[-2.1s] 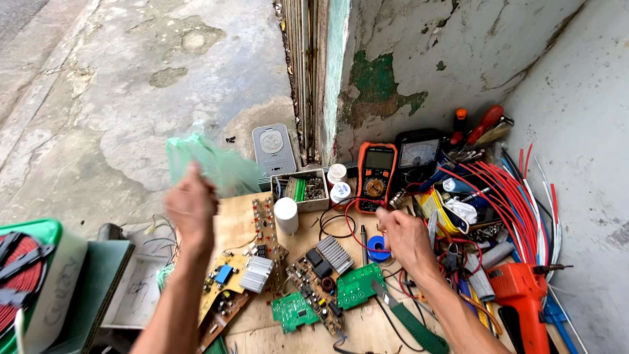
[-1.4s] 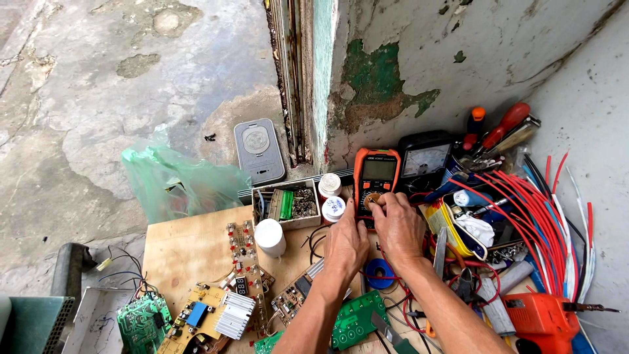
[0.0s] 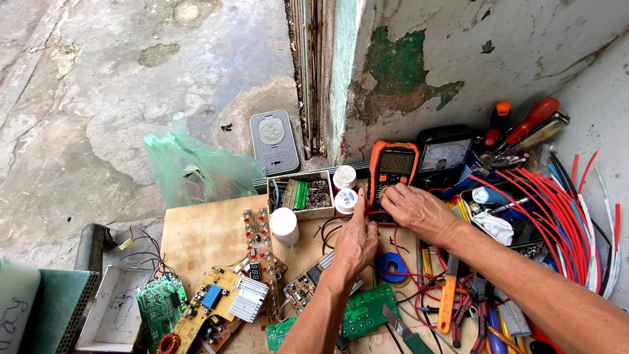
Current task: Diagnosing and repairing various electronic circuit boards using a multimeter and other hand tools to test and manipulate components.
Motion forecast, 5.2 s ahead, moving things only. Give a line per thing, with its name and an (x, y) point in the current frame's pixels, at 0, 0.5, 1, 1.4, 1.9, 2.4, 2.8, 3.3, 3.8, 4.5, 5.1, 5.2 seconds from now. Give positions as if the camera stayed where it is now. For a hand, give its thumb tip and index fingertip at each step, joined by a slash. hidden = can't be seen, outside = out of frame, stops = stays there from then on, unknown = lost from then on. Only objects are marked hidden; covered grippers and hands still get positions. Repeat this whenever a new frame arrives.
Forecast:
orange digital multimeter: (392, 178) (394, 178) (402, 196) (402, 196) (402, 196) (402, 196) (402, 196) (402, 196) (402, 196) (402, 196) (384, 188) (386, 188)
red test probe with lead: (408, 275) (408, 275) (408, 275) (411, 269) (408, 262) (395, 235) (429, 210) (431, 269) (403, 235) (395, 262) (352, 217) (352, 219)
left hand: (372, 225)/(362, 190) (371, 226)/(363, 192) (351, 234)/(355, 250) (359, 253)/(336, 223) (354, 237)/(343, 229) (385, 210)/(375, 196) (391, 212)/(378, 188) (409, 237)/(416, 246) (356, 198)/(363, 201) (457, 271)/(464, 247) (346, 231)/(364, 233) (356, 242)/(360, 235)
right hand: (395, 203)/(392, 202) (392, 202)/(390, 201) (430, 219)/(446, 234) (415, 286)/(413, 267) (436, 290)/(429, 267) (388, 263)/(379, 234) (433, 230)/(424, 243) (459, 239)/(442, 235) (451, 281)/(432, 266) (393, 248)/(380, 243) (364, 187)/(404, 184) (370, 192)/(413, 175)

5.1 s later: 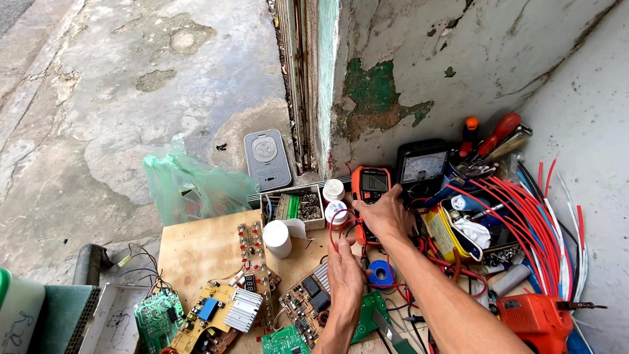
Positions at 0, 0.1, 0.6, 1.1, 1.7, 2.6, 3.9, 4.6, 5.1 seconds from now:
orange digital multimeter: (372, 200) (374, 200) (379, 185) stops
red test probe with lead: (341, 226) (341, 228) (349, 211) (385, 236) (509, 192) (604, 105) (285, 233) (345, 237) (369, 245)
black test probe with lead: (389, 295) (389, 295) (389, 295) (389, 295) (389, 295) (389, 295) (343, 238) (432, 194) (462, 279)
left hand: (337, 241)/(354, 243) (347, 251)/(351, 245) (362, 223)/(365, 214) (368, 214)/(380, 211) (374, 241)/(378, 227) (548, 192)/(550, 193) (302, 253)/(285, 215) (391, 264)/(348, 216) (423, 213)/(442, 222)
right hand: (353, 200)/(391, 196) (359, 204)/(398, 186) (362, 193)/(409, 172) (402, 244)/(397, 247) (583, 178)/(570, 174) unknown

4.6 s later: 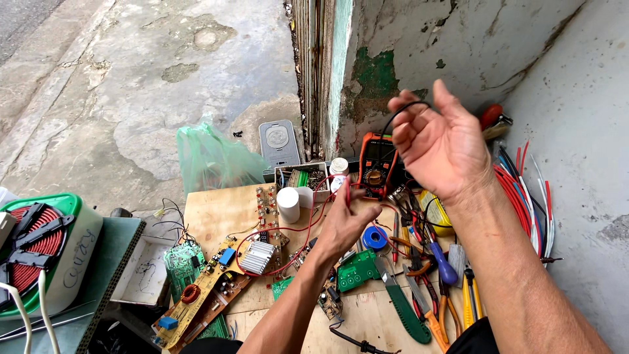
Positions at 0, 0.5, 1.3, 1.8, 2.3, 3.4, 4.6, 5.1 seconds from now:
red test probe with lead: (346, 195) (365, 189) (246, 293) (246, 293) (246, 293) (386, 266) (328, 276) (327, 287)
black test probe with lead: (403, 110) (431, 189) (427, 236) (342, 249) outside hidden (298, 302) (288, 314)
short black cable piece: (364, 345) (364, 345) (364, 345) (364, 345) (364, 345) hidden (300, 336) (292, 339)
brown circuit board with heatsink and black capacitors: (324, 280) (324, 280) (324, 280) (327, 265) (311, 271) (306, 290) stops
left hand: (382, 209)/(349, 178) (408, 161)/(423, 171) (388, 207)/(405, 222) (371, 300)/(333, 300) (372, 311)/(373, 308) (311, 330)/(306, 328) (296, 302)/(301, 295) (283, 301)/(287, 295)
right hand: (434, 84)/(406, 95) (455, 167)/(428, 163) (454, 189)/(439, 214) (372, 201)/(362, 222) (337, 268)/(324, 282) (512, 125)/(471, 156) (304, 291)/(309, 300) (304, 294)/(309, 306)

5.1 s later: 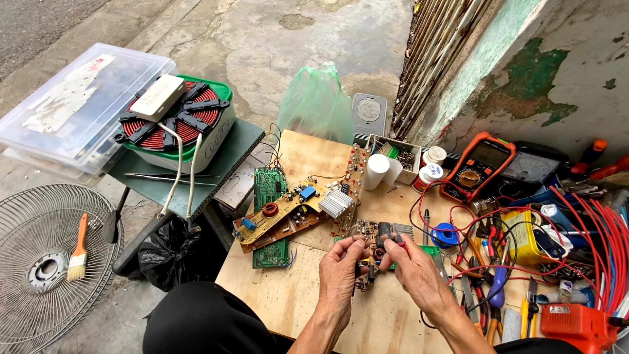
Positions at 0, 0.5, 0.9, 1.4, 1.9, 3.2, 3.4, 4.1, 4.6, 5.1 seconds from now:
red test probe with lead: (403, 248) (391, 260) (387, 260) (394, 275) (389, 304) (386, 299) (398, 297) (389, 302) (378, 301) (435, 289)
black test probe with lead: (395, 241) (383, 254) (379, 254) (366, 282) (352, 290) (372, 289) (385, 295) (373, 288) (365, 293) (356, 300)
short black cable piece: (366, 273) (364, 275) (365, 276) (341, 290) (341, 297) (360, 293) (359, 292) (352, 292) (351, 297) (344, 303)
left hand: (361, 242)/(364, 239) (362, 243)/(359, 232) (366, 243)/(359, 230) (343, 253)/(331, 240) (336, 262)/(323, 248) (365, 280)/(365, 282) (356, 264)/(364, 275) (352, 265)/(361, 263) (357, 266)/(357, 265) (343, 270)/(341, 268)
right hand: (387, 242)/(385, 255) (376, 256)/(376, 277) (372, 257)/(371, 273) (385, 274)/(377, 277) (380, 301)/(374, 298) (374, 294)/(370, 290) (384, 292)/(380, 283) (376, 301)/(373, 286) (366, 299)/(362, 291) (435, 270)/(420, 254)

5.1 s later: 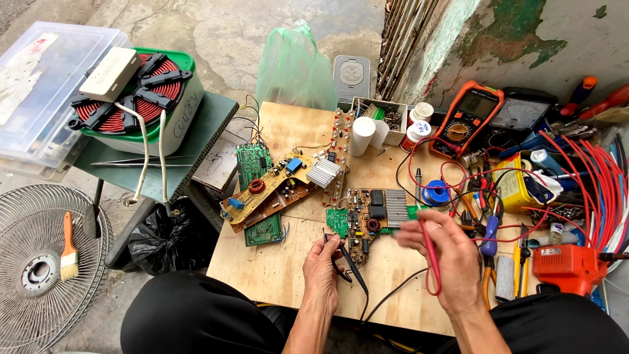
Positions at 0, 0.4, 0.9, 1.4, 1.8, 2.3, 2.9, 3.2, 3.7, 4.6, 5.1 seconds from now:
red test probe with lead: (429, 246) (407, 240) (395, 256) (391, 251) (387, 247) (385, 244) (387, 242) (383, 243) (385, 244) (386, 245) (368, 269)
black test probe with lead: (352, 265) (351, 266) (354, 268) (354, 269) (353, 268) (355, 267) (359, 268) (358, 266) (357, 267) (356, 266) (352, 250)
left hand: (337, 238)/(334, 237) (336, 239)/(333, 239) (337, 239)/(335, 239) (340, 239)/(338, 241) (340, 239)/(338, 239) (342, 237)/(341, 236) (344, 235)/(343, 234) (344, 236)/(344, 234) (343, 236)/(343, 234) (343, 237)/(342, 234) (342, 232)/(348, 237)
right hand: (427, 228)/(411, 214) (384, 238)/(379, 226) (372, 252)/(370, 254) (371, 248)/(373, 252) (368, 246)/(371, 250) (370, 245)/(372, 248) (369, 240)/(373, 245) (367, 242)/(371, 246) (366, 242)/(371, 247) (369, 243)/(373, 248) (355, 257)/(356, 256)

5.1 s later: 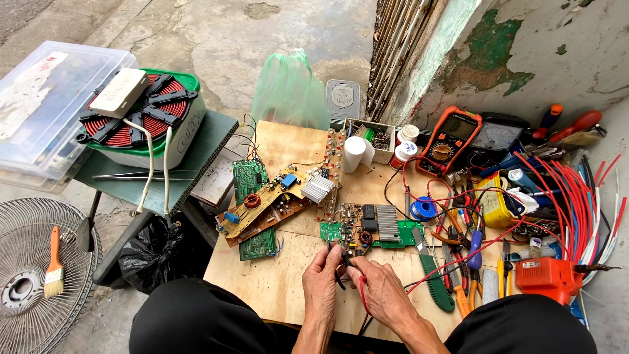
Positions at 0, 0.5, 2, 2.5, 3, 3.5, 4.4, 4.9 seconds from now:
red test probe with lead: (362, 282) (374, 276) (400, 259) (379, 266) (378, 266) (376, 267) (390, 262) (386, 263)
black test probe with lead: (346, 264) (353, 264) (351, 270) (350, 278) (353, 285) (354, 285) stops
short black cable piece: (339, 278) (340, 279) (331, 282) (332, 289) (338, 294) (338, 294) (343, 290) (344, 290)
left hand: (337, 246)/(342, 251) (335, 248)/(335, 230) (326, 244)/(328, 247) (322, 255)/(325, 255) (330, 260)/(335, 259) stops
right hand: (349, 271)/(350, 270) (358, 260)/(355, 262) (377, 245)/(369, 254) (361, 263)/(363, 269) (362, 264)/(365, 269) (361, 264)/(364, 269) (372, 261)/(371, 267) (369, 263)/(372, 271)

